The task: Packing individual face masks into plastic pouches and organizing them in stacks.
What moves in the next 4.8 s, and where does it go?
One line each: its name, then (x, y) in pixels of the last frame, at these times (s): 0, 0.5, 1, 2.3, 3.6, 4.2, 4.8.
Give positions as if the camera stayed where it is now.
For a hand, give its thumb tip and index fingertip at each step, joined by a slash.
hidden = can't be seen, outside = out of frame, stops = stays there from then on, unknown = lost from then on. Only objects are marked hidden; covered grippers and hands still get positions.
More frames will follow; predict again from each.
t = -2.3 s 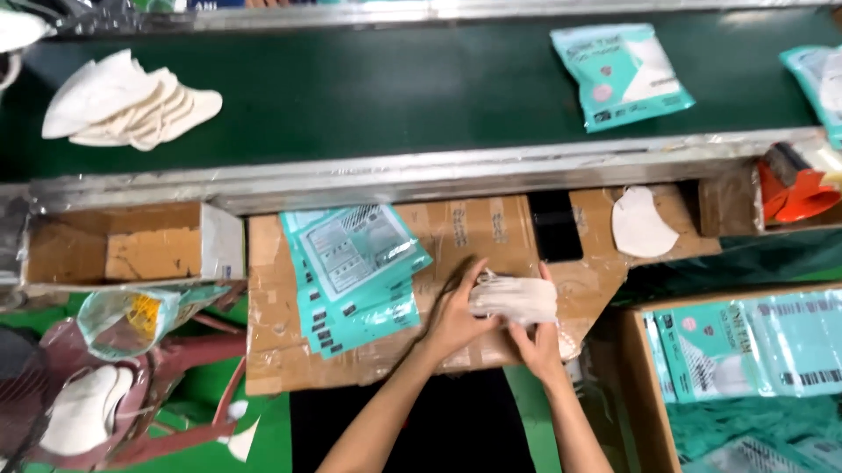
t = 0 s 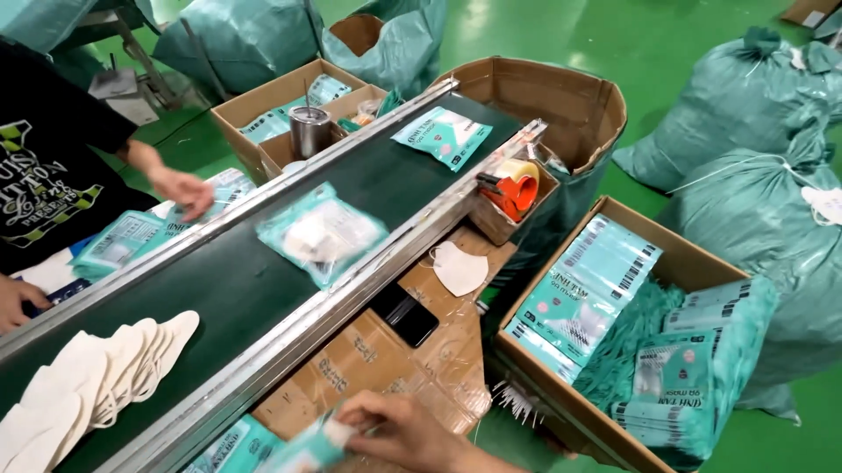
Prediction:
teal plastic mask pouch: (305, 451) (338, 438) outside (423, 160) stops
stack of empty teal pouches: (237, 451) (237, 451) (237, 451) outside outside stops
right hand: (349, 449)/(340, 428) (361, 442)/(359, 421) (382, 436)/(383, 429) (295, 416)/(275, 416) (297, 426)/(261, 419) (308, 453)/(299, 418) (309, 428)/(301, 405)

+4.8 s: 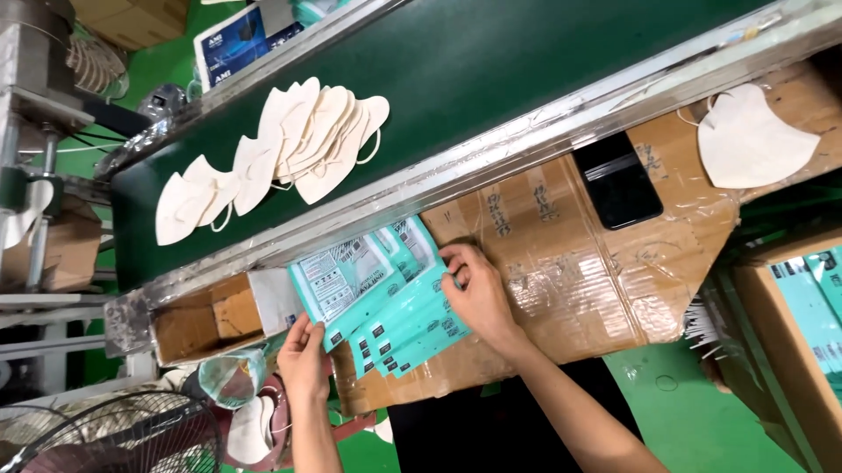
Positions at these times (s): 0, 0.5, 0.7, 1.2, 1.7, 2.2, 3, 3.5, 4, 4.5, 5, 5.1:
stack of empty teal pouches: (384, 298) (389, 298) (389, 301) (397, 299) stops
stack of white face masks: (322, 137) (322, 137) (322, 137) (322, 137) (322, 137) (308, 158) (573, 255) (565, 260) (563, 272) (565, 258) (548, 250) (501, 273)
left hand: (318, 324)/(312, 308) (341, 309)/(322, 293) (340, 306)/(322, 290) (342, 311)/(321, 291) (343, 286)/(315, 269) (300, 181)/(268, 142) (549, 304)/(489, 228) (554, 287)/(518, 237) (566, 295)/(508, 230) (545, 293)/(503, 242) (412, 323)/(411, 318) (413, 316)/(413, 312)
right hand: (445, 277)/(442, 253) (438, 271)/(436, 249) (431, 282)/(426, 261) (437, 250)/(439, 224) (429, 246)/(433, 225) (478, 262)/(464, 244) (604, 257)/(595, 221) (558, 291)/(615, 197) (556, 292)/(610, 197) (593, 262)/(590, 229) (571, 247)/(567, 234) (524, 260)/(520, 248)

